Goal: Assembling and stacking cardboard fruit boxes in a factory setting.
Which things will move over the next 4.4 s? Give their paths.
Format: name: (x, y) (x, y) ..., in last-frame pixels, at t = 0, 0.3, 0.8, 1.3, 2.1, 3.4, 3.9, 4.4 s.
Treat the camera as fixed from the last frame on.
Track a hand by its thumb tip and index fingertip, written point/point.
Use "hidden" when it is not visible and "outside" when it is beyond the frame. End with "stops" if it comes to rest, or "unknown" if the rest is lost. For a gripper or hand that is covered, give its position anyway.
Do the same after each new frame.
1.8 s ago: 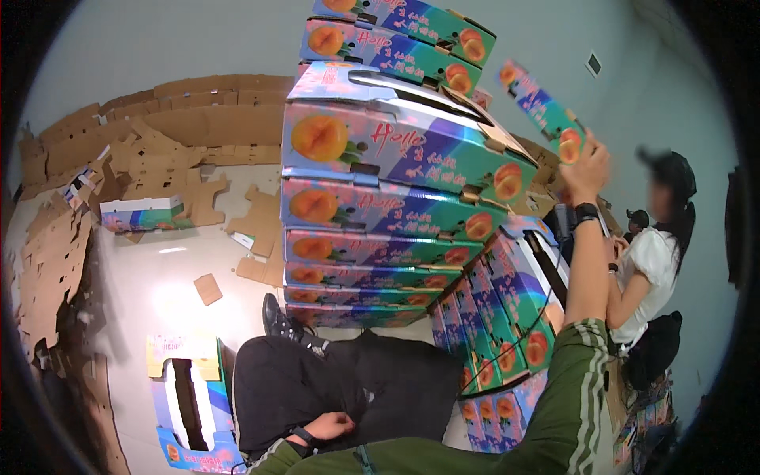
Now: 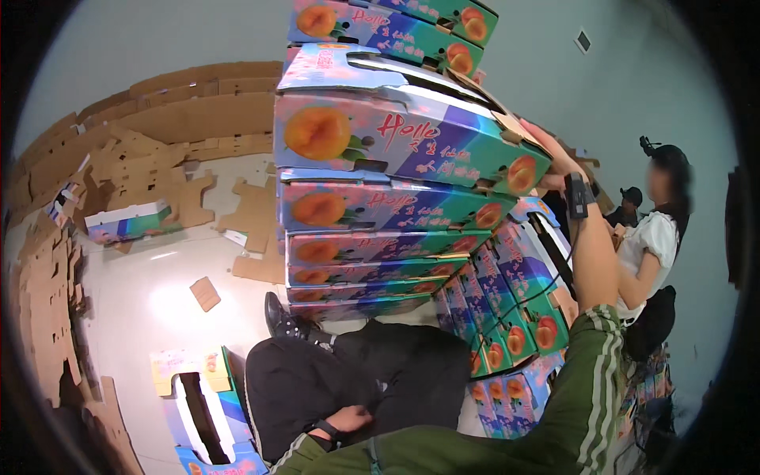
colorful peach-print fruit box: (410, 128) (459, 147) (601, 154) (496, 145) (479, 158) stops
colorful peach-print fruit box: (395, 204) (395, 204) (395, 204) (395, 204) (393, 164) (564, 249) (562, 241) (580, 249)
colorful peach-print fruit box: (384, 246) (384, 246) (384, 246) (384, 246) (384, 246) (384, 246) (384, 246) (374, 200)
right hand: (524, 121)/(503, 129) (574, 158)/(555, 159) (647, 221)/(631, 212) (549, 158)/(534, 167) (483, 217)/(481, 158) (573, 281)/(595, 253) (571, 277)/(593, 247) (433, 249)/(413, 185)

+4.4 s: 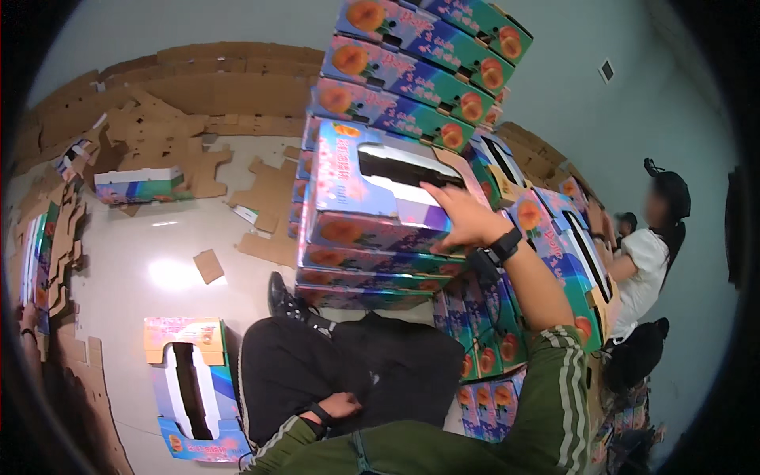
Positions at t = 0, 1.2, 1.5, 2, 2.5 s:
colorful peach-print fruit box: (392, 192) (524, 110) (536, 154) (516, 155) (502, 150)
left hand: (362, 406)/(358, 408) (362, 415)/(360, 417) (361, 422)/(361, 422) (363, 421)/(364, 421) (366, 415)/(362, 417)
right hand: (441, 246)/(431, 183) (531, 116)/(542, 120) (505, 135)/(516, 131) (487, 138)/(508, 137) (490, 28)/outside

